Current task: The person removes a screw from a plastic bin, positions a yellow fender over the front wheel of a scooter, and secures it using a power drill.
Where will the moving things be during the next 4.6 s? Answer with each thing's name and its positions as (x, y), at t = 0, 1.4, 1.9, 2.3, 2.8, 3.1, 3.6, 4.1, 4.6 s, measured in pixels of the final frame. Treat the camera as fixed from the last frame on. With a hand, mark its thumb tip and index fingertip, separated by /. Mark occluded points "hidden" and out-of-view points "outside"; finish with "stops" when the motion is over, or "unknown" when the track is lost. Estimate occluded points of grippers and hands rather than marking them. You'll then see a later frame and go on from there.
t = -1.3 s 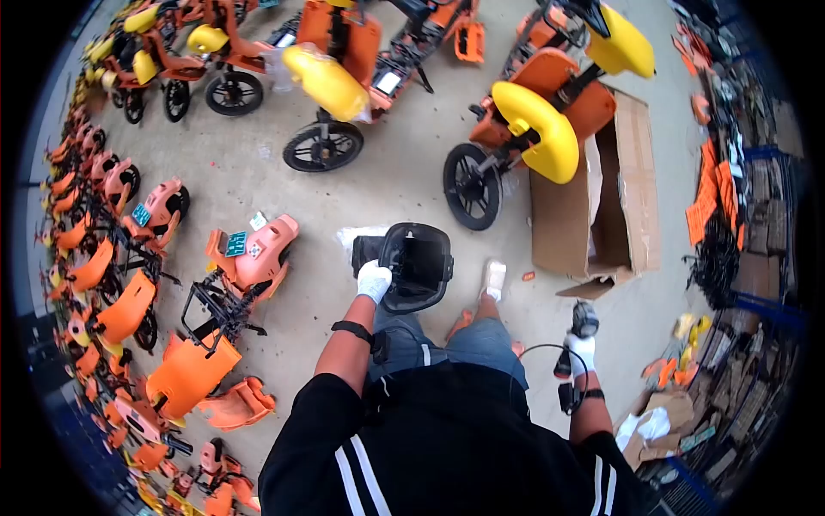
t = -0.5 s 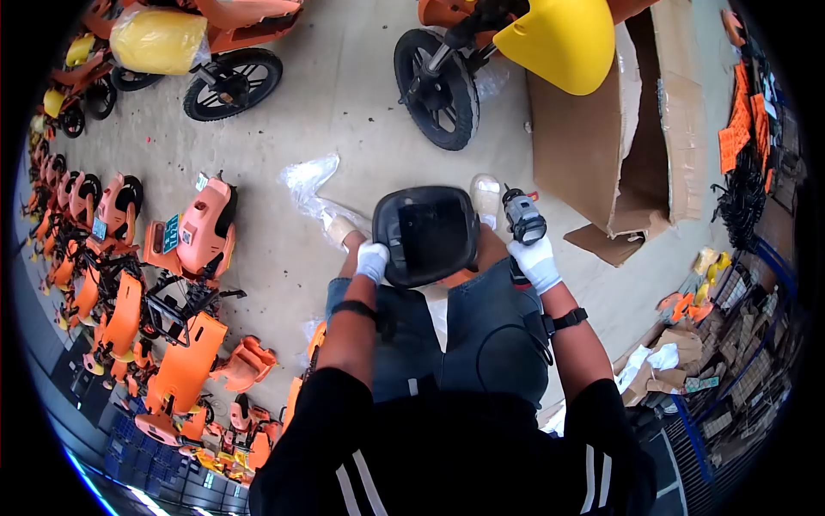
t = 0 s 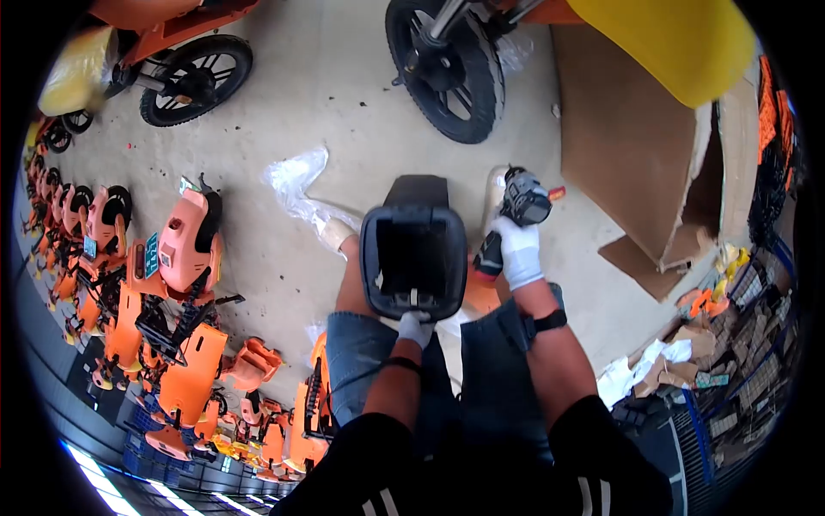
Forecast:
grey and black power drill: (514, 213) (483, 199) (479, 198) (479, 198) (479, 199) (481, 198) (480, 197) (484, 196) (491, 197)
left hand: (425, 309)/(428, 297) (432, 237)/(429, 232) (436, 235)/(444, 253) (431, 233)/(444, 248) (431, 238)/(445, 238) (428, 231)/(445, 233) (424, 235)/(438, 228) (426, 265)/(428, 261) (432, 239)/(429, 230)
right hand: (493, 224)/(497, 210) (471, 215)/(468, 201) (463, 209)/(464, 202) (461, 213)/(462, 202) (462, 211)/(462, 198) (462, 210)/(462, 199) (460, 206)/(462, 197) (467, 202)/(467, 189) (477, 208)/(473, 196)

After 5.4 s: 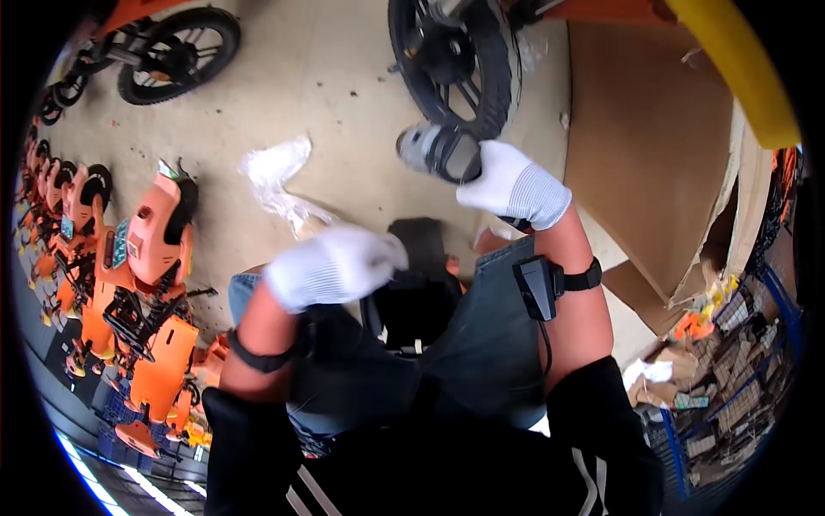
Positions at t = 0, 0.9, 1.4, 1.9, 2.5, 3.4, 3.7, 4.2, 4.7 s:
grey and black power drill: (451, 161) (529, 212) (562, 191) (502, 213) (477, 299) (380, 192) (371, 154) (309, 142) (298, 139)
yellow fender: (748, 64) (748, 64) (748, 64) (748, 64) (748, 64) (748, 64) hidden (683, 92) (593, 112)
right hand: (471, 176)/(470, 160) (507, 229)/(502, 210) (540, 204)/(534, 195) (514, 278)/(570, 181) (528, 294)/(524, 261) (759, 293)/(738, 199) unknown

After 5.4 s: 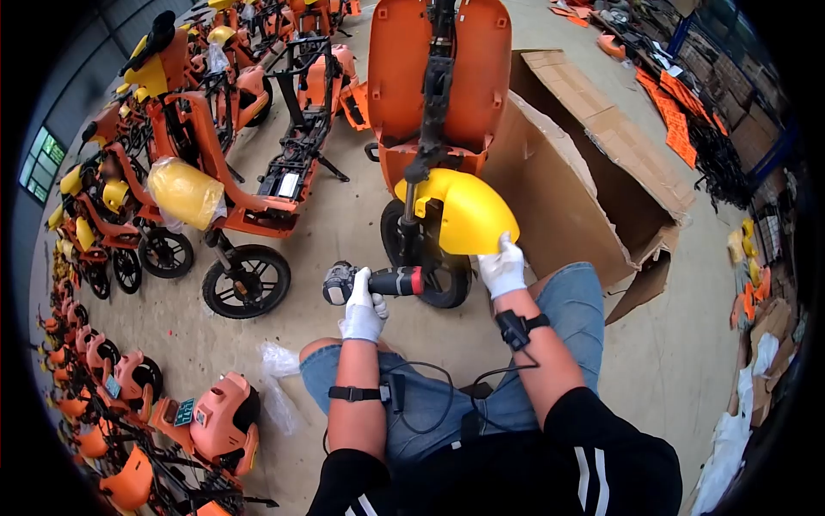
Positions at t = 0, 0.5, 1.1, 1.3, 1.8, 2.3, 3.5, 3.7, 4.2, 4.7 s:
grey and black power drill: (365, 283) (369, 283) (377, 280) (373, 280) (362, 281) (369, 279) (374, 287) (370, 295) (382, 293) (378, 285)
yellow fender: (464, 208) (463, 200) (460, 201) (459, 204) (432, 223) (433, 223) (470, 264) (470, 264) (470, 258) (503, 225)
left hand: (364, 264)/(370, 286) (370, 266)/(373, 285) (377, 264)/(380, 283) (370, 264)/(376, 283) (359, 263)/(367, 283) (368, 262)/(373, 282) (374, 272)/(379, 289) (369, 280)/(375, 296) (383, 279)/(388, 294) (379, 267)/(383, 287)
right hand: (507, 226)/(498, 215) (510, 215)/(501, 206) (501, 220)/(492, 214) (494, 217)/(522, 209) (420, 223)/(442, 173) (418, 206)/(440, 162) (480, 247)/(482, 244) (484, 287)/(493, 291) (485, 282)/(492, 277) (549, 259)/(550, 229)

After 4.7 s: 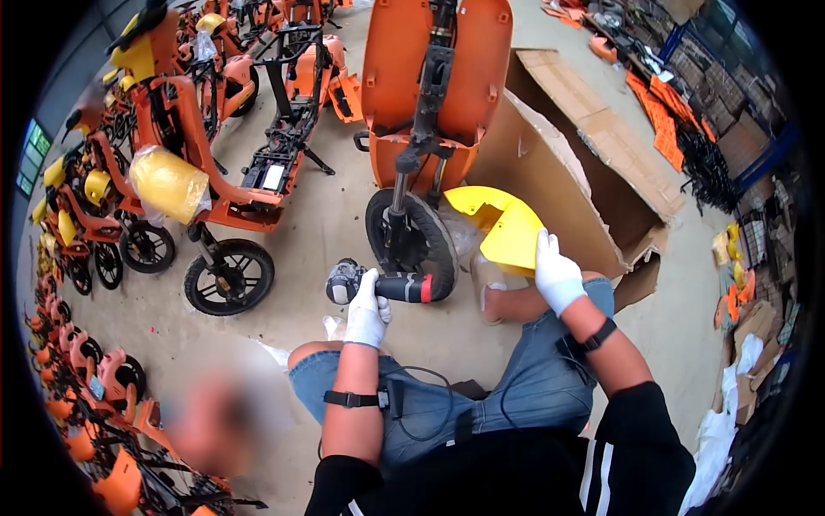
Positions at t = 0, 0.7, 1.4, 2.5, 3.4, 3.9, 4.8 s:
grey and black power drill: (371, 284) (357, 289) (361, 287) (351, 292) (326, 296) (335, 296) (347, 294)
yellow fender: (503, 224) (448, 195) (433, 200) (424, 189) (411, 181) (431, 184) (424, 186)
left hand: (372, 265)/(376, 285) (356, 268)/(363, 290) (360, 269)/(367, 288) (346, 272)/(356, 291) (317, 281)/(332, 294) (329, 279)/(344, 295) (344, 277)/(353, 294)
right hand: (545, 258)/(546, 229) (483, 227)/(469, 198) (447, 229)/(424, 202) (432, 222)/(413, 196) (409, 212)/(411, 183) (463, 201)/(472, 181) (450, 209)/(459, 198)

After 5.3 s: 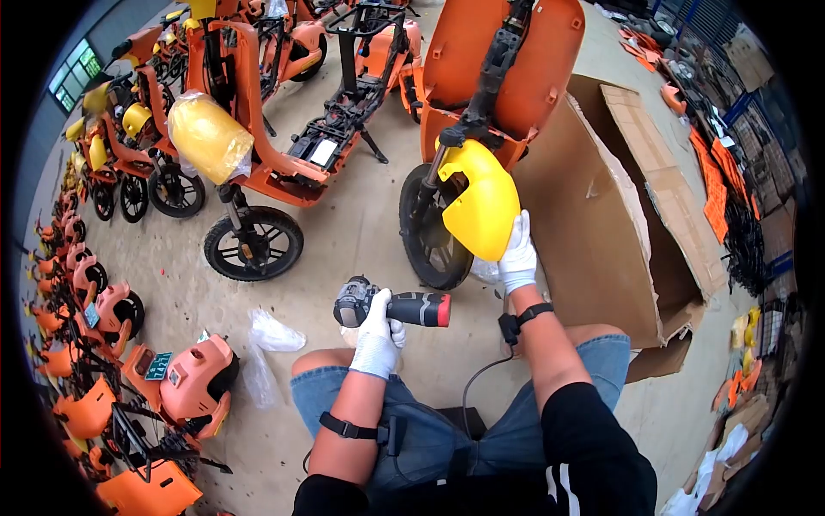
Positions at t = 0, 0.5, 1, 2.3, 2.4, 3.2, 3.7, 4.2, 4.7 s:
grey and black power drill: (384, 306) (383, 307) (387, 306) (391, 314) (391, 313) (387, 310) (384, 311) (374, 315) (385, 323)
yellow fender: (482, 196) (485, 192) (466, 199) (451, 176) (458, 167) (502, 259) stops
scooter front wheel and fork: (436, 228) (436, 228) (436, 228) (436, 228) (436, 228) (429, 221) (434, 241) (464, 285) (466, 312)
left hand: (385, 287)/(389, 306) (382, 289)/(386, 309) (388, 286)/(391, 307) (390, 296)/(397, 322) (390, 293)/(397, 319) (388, 294)/(393, 313) (385, 292)/(388, 311) (372, 296)/(377, 317) (384, 303)/(389, 321)
right hand: (508, 237)/(519, 211) (519, 227)/(513, 200) (483, 240)/(493, 209) (458, 213)/(461, 184) (461, 199)/(467, 170) (447, 225)/(456, 222) (442, 262)/(465, 248) (467, 314)/(493, 295) (467, 346)/(498, 332)

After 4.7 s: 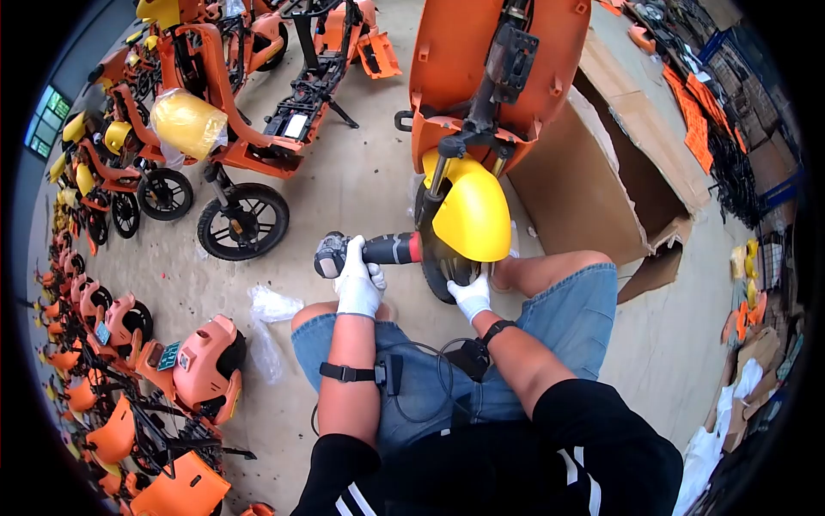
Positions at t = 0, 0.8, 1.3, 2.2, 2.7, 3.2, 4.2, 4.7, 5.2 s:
grey and black power drill: (361, 253) (373, 261) (384, 256) (388, 251) (399, 236) (370, 238) (364, 228) (427, 182) (430, 163)
yellow fender: (470, 206) (470, 206) (470, 206) (470, 206) (458, 185) (449, 182) (439, 178) (450, 158) (450, 158)
scooter front wheel and fork: (447, 248) (440, 226) (434, 218) (424, 206) stops
left hand: (357, 233)/(365, 250) (364, 241)/(373, 273) (372, 237)/(381, 268) (378, 231)/(387, 261) (395, 216)/(405, 240) (368, 220)/(377, 240) (363, 207)/(369, 228) (435, 202)/(435, 200) (418, 192)/(425, 177)
right hand: (449, 275)/(479, 260) (463, 221)/(469, 211) (455, 203)/(456, 199) (466, 189)/(470, 180) (487, 212)/(502, 204) (481, 198)/(491, 204) (476, 171)/(472, 177) (440, 219)/(437, 175) (433, 200)/(444, 158)

